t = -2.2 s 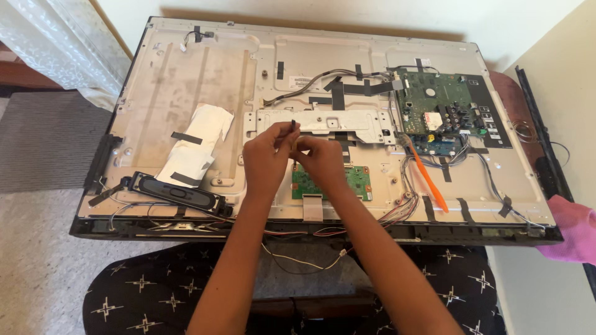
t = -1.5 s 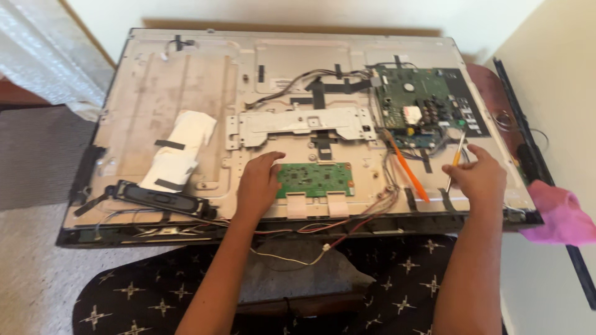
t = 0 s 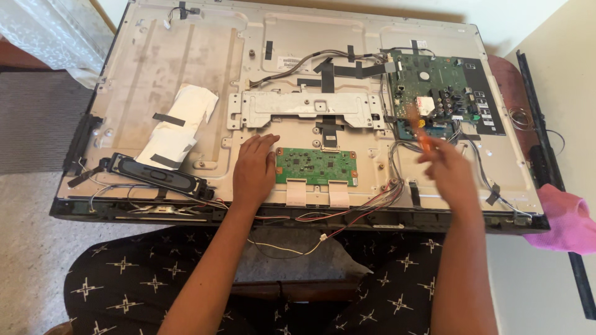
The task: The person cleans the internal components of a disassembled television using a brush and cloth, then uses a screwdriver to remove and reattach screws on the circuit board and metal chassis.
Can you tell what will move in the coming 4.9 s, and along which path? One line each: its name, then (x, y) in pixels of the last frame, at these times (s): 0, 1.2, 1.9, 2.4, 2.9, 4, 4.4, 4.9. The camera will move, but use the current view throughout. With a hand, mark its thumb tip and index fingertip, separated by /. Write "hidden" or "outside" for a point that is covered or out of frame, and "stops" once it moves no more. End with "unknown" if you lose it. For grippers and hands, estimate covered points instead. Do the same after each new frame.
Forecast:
orange toothbrush: (424, 140) (370, 164) (311, 184) (316, 168) (334, 173) (347, 158) (356, 169) (375, 179)
right hand: (431, 163)/(422, 139) (377, 174)/(373, 162) (327, 187)/(316, 180) (329, 177)/(321, 167) (346, 181)/(338, 171) (355, 167)/(350, 156) (368, 178)/(362, 167) (388, 189)/(380, 176)

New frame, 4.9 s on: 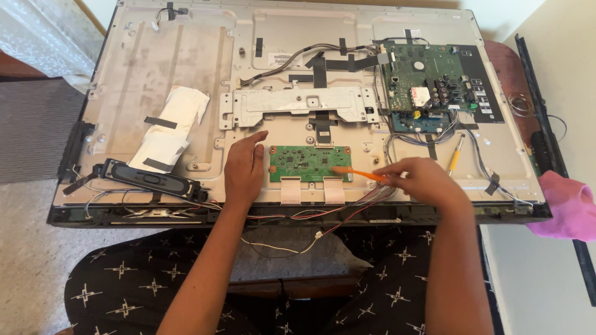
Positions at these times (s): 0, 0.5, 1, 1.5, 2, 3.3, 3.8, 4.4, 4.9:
orange toothbrush: (369, 175) (367, 171) (355, 189) (363, 175) (369, 164) (337, 168) (363, 165) (343, 159) (307, 184)
left hand: (259, 146)/(264, 133) (292, 214)/(294, 194) (288, 173)/(288, 162) (270, 154)/(273, 143) (268, 151)/(272, 143) stops
right hand: (384, 184)/(376, 171) (384, 179)/(376, 167) (376, 193)/(365, 181) (383, 181)/(376, 169) (388, 175)/(378, 163) (351, 175)/(342, 165) (378, 172)/(370, 160) (353, 167)/(349, 158) (326, 189)/(313, 180)

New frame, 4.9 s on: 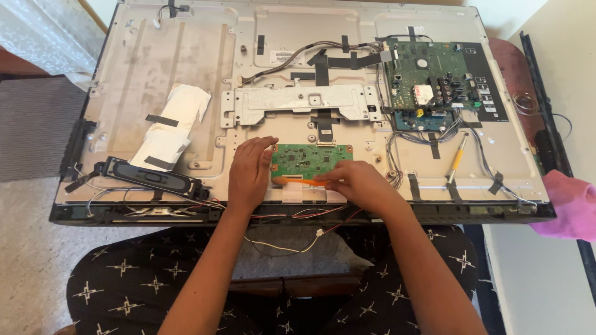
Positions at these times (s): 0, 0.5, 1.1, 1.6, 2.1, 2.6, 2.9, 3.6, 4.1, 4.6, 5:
orange toothbrush: (310, 182) (324, 175) (353, 159) (355, 161) (361, 160) (345, 174) (361, 170) (333, 168) (388, 136) (423, 104) (431, 106)
long metal bracket plate: (302, 101) (302, 101) (302, 101) (302, 101) (302, 101) (302, 101) (302, 101) (302, 101) (302, 101) (305, 95) (321, 13)
left hand: (268, 149)/(274, 140) (268, 148)/(274, 140) (267, 149)/(274, 141) (267, 149)/(273, 141) (268, 149)/(273, 141) (268, 149)/(273, 142) (267, 150)/(273, 143) (271, 152)/(275, 145) (294, 126)/(283, 89) (299, 114)/(285, 78) (301, 53)/(339, 44)
right hand: (329, 187)/(316, 179) (341, 183)/(329, 173) (367, 168)/(359, 157) (369, 168)/(360, 157) (375, 170)/(367, 158) (363, 180)/(354, 169) (375, 176)/(368, 165) (350, 179)/(341, 168) (400, 150)/(398, 136) (427, 124)/(434, 108) (410, 119)/(405, 124)

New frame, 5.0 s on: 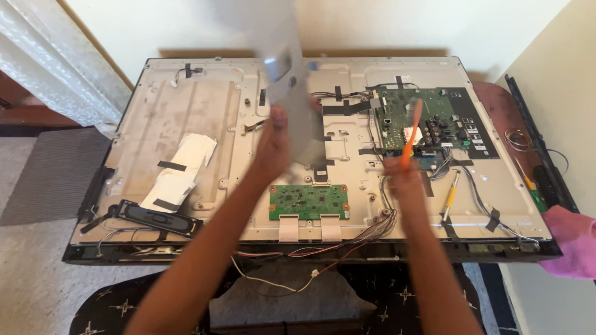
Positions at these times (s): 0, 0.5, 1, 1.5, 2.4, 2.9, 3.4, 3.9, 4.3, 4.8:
orange toothbrush: (410, 144) (407, 157) (425, 157) (358, 166) (313, 202) (365, 190) (335, 186) (292, 199) (259, 193) (240, 192)
long metal bracket plate: (289, 79) (266, 150) (292, 171) (279, 189) (288, 188) stops
left hand: (275, 110)/(315, 97) (297, 164)/(296, 140) (175, 195)/(174, 173) (212, 200)/(193, 181) (243, 203)/(220, 179) (259, 214)/(219, 177) (259, 217)/(216, 174) (264, 222)/(262, 207) (211, 215)/(197, 189) (215, 215)/(189, 186)
right hand: (391, 158)/(389, 161) (373, 171)/(366, 171) (394, 161)/(394, 168) (358, 180)/(367, 185) (317, 214)/(304, 194) (379, 204)/(369, 191) (344, 197)/(336, 185) (302, 213)/(295, 198) (275, 206)/(266, 193) (260, 200)/(245, 188)

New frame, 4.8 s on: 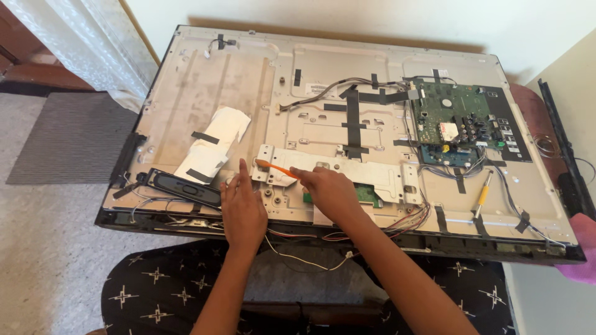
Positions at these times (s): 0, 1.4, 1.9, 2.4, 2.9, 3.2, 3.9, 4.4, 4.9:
orange toothbrush: (287, 172) (296, 171) (338, 181) (348, 180) (385, 182) (409, 183) (468, 188) (412, 181) (448, 186)
left hand: (260, 193)/(239, 160) (270, 191)/(249, 164) (272, 192)/(251, 166) (274, 194)/(256, 168) stops
right hand: (306, 182)/(292, 169) (311, 185)/(301, 171) (341, 203)/(331, 186) (348, 197)/(334, 181) (372, 193)/(363, 179) (389, 195)/(374, 179) (441, 202)/(431, 188) (395, 199)/(383, 184) (433, 202)/(425, 186)

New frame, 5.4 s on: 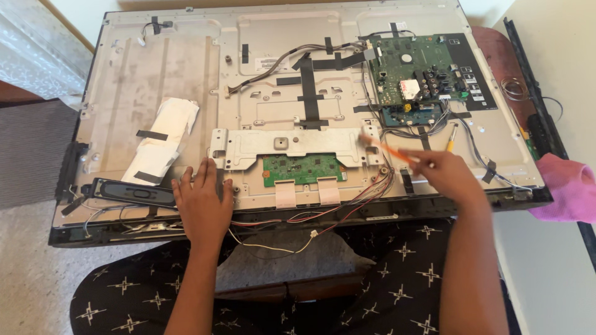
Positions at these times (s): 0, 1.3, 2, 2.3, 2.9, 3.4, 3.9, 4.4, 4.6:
orange toothbrush: (394, 153) (449, 125) (423, 143) stops
pink cloth: (564, 189) (564, 189) (572, 169) (574, 178) (450, 94) (311, 206) (298, 199) (275, 136) (190, 144)
left hand: (229, 181)/(209, 161) (229, 181)/(211, 162) (230, 176)/(212, 158) (229, 180)/(210, 160) (262, 165)/(225, 125) (284, 171)/(293, 165) (290, 167)/(292, 140) (246, 166)/(208, 145) (241, 165)/(210, 144)
right hand: (419, 168)/(407, 151) (430, 135)/(437, 130) (561, 167)/outside (548, 180)/outside (425, 127)/(451, 119) (312, 182)/(304, 153) (323, 174)/(295, 168) (308, 141)/(302, 124) (233, 156)/(228, 137)

